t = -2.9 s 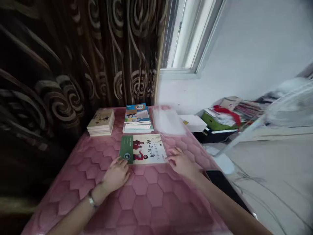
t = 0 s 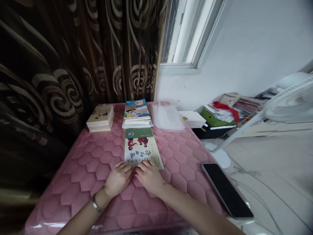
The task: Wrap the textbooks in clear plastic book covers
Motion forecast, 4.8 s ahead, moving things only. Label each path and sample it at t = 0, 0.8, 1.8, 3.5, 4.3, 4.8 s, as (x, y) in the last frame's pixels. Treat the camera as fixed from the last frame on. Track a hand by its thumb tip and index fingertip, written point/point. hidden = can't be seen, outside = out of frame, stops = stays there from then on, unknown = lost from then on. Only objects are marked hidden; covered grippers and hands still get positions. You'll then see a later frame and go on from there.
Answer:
left hand: (133, 173)/(134, 173) (123, 173)/(129, 174) (137, 180)/(139, 169) (116, 154)/(125, 152) (116, 152)/(125, 152) (138, 160)/(140, 161)
right hand: (136, 174)/(137, 173) (160, 169)/(157, 169) (158, 159)/(161, 167) unknown

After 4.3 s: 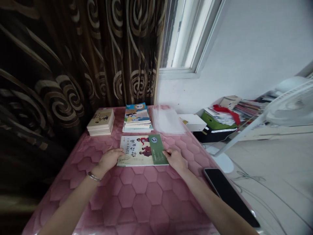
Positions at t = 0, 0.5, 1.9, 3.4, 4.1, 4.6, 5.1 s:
green and cream textbook: (143, 149) (142, 150) (142, 150) (141, 159) (134, 159) (134, 158) (135, 153)
left hand: (116, 157)/(125, 157) (138, 166)/(140, 167) (115, 166)/(120, 169) (135, 177)/(138, 176) (118, 152)/(118, 153) (119, 151)/(119, 153) (119, 147)/(120, 147)
right hand: (165, 152)/(165, 156) (148, 163)/(146, 162) (173, 165)/(163, 165) (149, 150)/(153, 151) (148, 154)/(149, 158) (148, 152)/(148, 154) (147, 146)/(148, 148)

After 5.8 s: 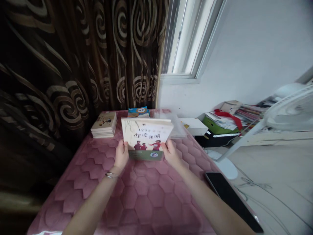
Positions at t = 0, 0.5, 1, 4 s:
green and cream textbook: (146, 140) (145, 138) (147, 167) (84, 160)
left hand: (126, 141)/(127, 144) (129, 133)/(129, 137) (130, 166)/(130, 157) (99, 156)/(94, 151)
right hand: (162, 141)/(161, 140) (157, 131)/(157, 135) (159, 160)/(157, 162) (104, 153)/(103, 156)

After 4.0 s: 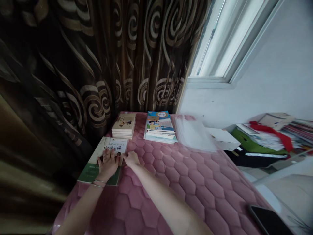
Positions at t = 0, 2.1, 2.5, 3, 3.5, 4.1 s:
clear plastic book cover: hidden (196, 132) (203, 147) (192, 186) (190, 188) (188, 182)
left hand: (117, 156)/(112, 150) (159, 174)/(165, 174) (157, 172)/(163, 172) (154, 168)/(157, 164) (200, 227)/(201, 207) (207, 220)/(211, 196)
right hand: (122, 154)/(121, 157) (187, 135)/(185, 132) (200, 159)/(192, 158) (188, 197)/(185, 198) (201, 164)/(200, 166) (202, 164)/(199, 162)

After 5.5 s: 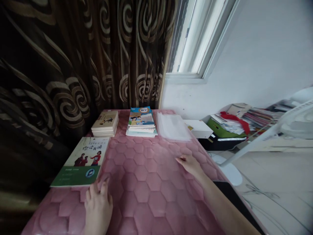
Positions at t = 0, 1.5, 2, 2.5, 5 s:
clear plastic book cover: (146, 180) (142, 173) (145, 172) stops
left hand: (106, 190)/(109, 179) (130, 167)/(129, 156) (130, 167)/(130, 155) (130, 168)/(130, 156) (128, 164)/(127, 153)

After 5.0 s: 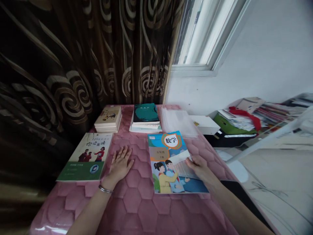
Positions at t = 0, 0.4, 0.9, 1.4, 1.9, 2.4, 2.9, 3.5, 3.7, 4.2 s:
left hand: (132, 160)/(131, 150) (132, 161)/(132, 151) (154, 201)/(155, 177) (153, 196)/(156, 177) (153, 195)/(156, 178) (153, 195)/(155, 179) (154, 196)/(156, 179) (158, 190)/(156, 178) (163, 171)/(159, 158) (164, 166)/(155, 151)

